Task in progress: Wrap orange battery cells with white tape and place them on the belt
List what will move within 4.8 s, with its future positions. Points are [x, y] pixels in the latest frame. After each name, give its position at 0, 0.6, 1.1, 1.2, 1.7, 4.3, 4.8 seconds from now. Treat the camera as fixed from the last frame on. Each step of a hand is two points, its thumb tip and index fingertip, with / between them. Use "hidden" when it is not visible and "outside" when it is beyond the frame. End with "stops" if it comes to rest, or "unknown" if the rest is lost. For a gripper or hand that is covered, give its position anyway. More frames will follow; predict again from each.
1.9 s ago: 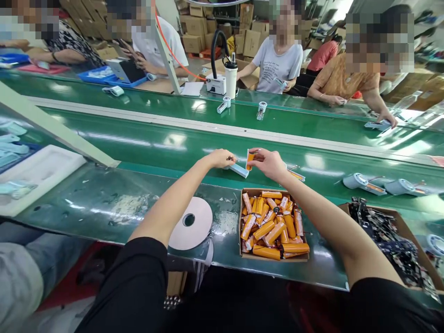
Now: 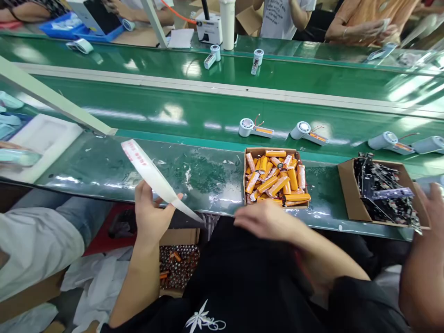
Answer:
white tape roll: [151, 174] [210, 169] [228, 169] [227, 169] [229, 177] [203, 165] [203, 165]
orange battery cell: hidden hidden hidden [271, 153] [279, 163] [323, 173] [323, 175]
left hand: [181, 194]/[162, 177] [209, 193]/[211, 172] [218, 193]/[227, 173] [219, 193]/[227, 172] [219, 199]/[231, 181] unknown

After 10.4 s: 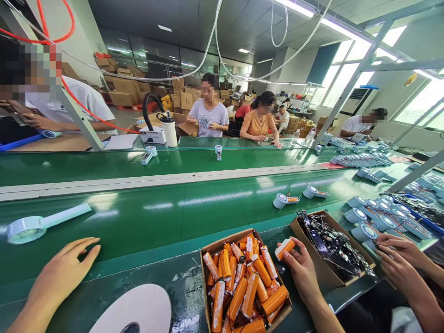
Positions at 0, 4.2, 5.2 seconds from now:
light blue fan housing: [44, 223] [99, 218] [228, 225]
orange battery cell: [285, 249] [276, 260] [234, 211]
left hand: [95, 243]/[98, 242] [112, 212]/[107, 208] [218, 224]/[220, 226]
right hand: [285, 250]/[290, 240] [282, 258]/[286, 241] [231, 210]/[225, 198]

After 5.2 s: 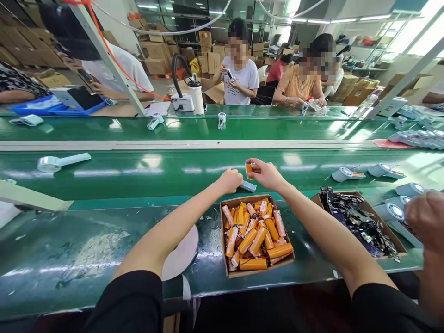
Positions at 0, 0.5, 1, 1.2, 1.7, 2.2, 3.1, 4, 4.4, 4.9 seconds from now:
white tape roll: [180, 250] [180, 250] [180, 250] [180, 250] [180, 250] [180, 250] [148, 253] [203, 247] [203, 255] [207, 252]
light blue fan housing: [245, 185] [248, 184] [251, 186] [255, 190] [252, 187] [295, 178] stops
orange battery cell: [250, 170] [257, 177] [259, 183] [263, 184] [284, 181] [308, 177] stops
orange battery cell: hidden hidden hidden hidden hidden hidden hidden [258, 243] [261, 255] [250, 260]
left hand: [237, 187]/[238, 188] [238, 187]/[240, 188] [251, 188]/[248, 183] [252, 187]/[251, 185] [256, 176]/[255, 174] [157, 285]/[169, 244] [170, 275]/[157, 245] [193, 282]/[204, 257] [193, 285]/[207, 264] [197, 280]/[211, 262]
right hand: [250, 175]/[245, 163] [257, 181]/[253, 172] [260, 185]/[254, 181] [261, 185]/[255, 182] unknown

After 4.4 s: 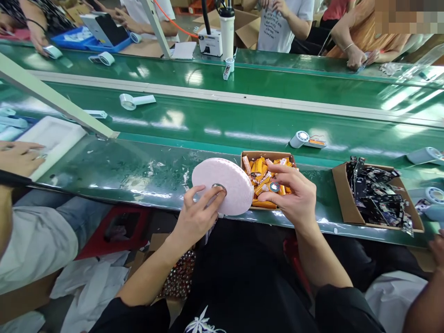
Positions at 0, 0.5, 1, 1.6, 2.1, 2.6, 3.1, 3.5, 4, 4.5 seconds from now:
white tape roll: [222, 187] [225, 185] [220, 174] [189, 182] stops
light blue fan housing: [136, 101] [136, 101] [136, 101] [136, 101] [150, 97] [181, 95] [253, 139] [258, 141] [260, 144] [266, 142]
orange battery cell: [277, 188] [266, 191] [265, 180] [370, 147] [336, 139] [308, 133] [286, 128] [268, 133] [264, 142] [269, 141]
left hand: [213, 204]/[225, 192] [216, 202]/[229, 192] [215, 192]/[228, 182] [201, 206]/[197, 186] [154, 100]/[134, 98] [187, 95]/[179, 96] [244, 147]/[246, 146] [257, 136]/[255, 138] [264, 135]/[260, 133] [271, 138]/[267, 136]
right hand: [257, 198]/[272, 187] [247, 198]/[267, 191] [257, 191]/[258, 174] [351, 161]/[391, 143] unknown

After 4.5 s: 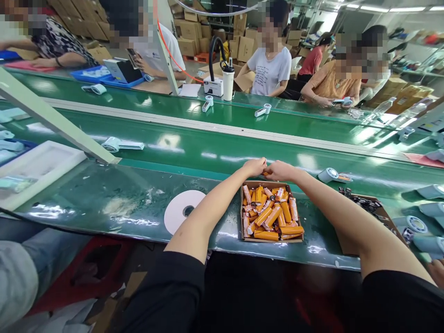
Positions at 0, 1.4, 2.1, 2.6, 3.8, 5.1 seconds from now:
white tape roll: [186, 213] [186, 213] [188, 207] hidden [219, 207] [190, 213]
light blue fan housing: [264, 172] [275, 172] [302, 172] stops
light blue fan housing: [122, 144] [122, 144] [122, 144] [122, 144] [122, 144] [168, 147]
orange battery cell: [267, 171] hidden [312, 176] stops
orange battery cell: hidden hidden hidden hidden [257, 217] [348, 236]
left hand: [268, 167]/[264, 165] [278, 171]/[276, 164] [186, 236]/[190, 217] unknown
right hand: [266, 176]/[265, 177] [278, 177]/[274, 176] [255, 211]/[250, 204] [253, 215]/[237, 213] [255, 231]/[260, 204] [344, 234]/[361, 226]

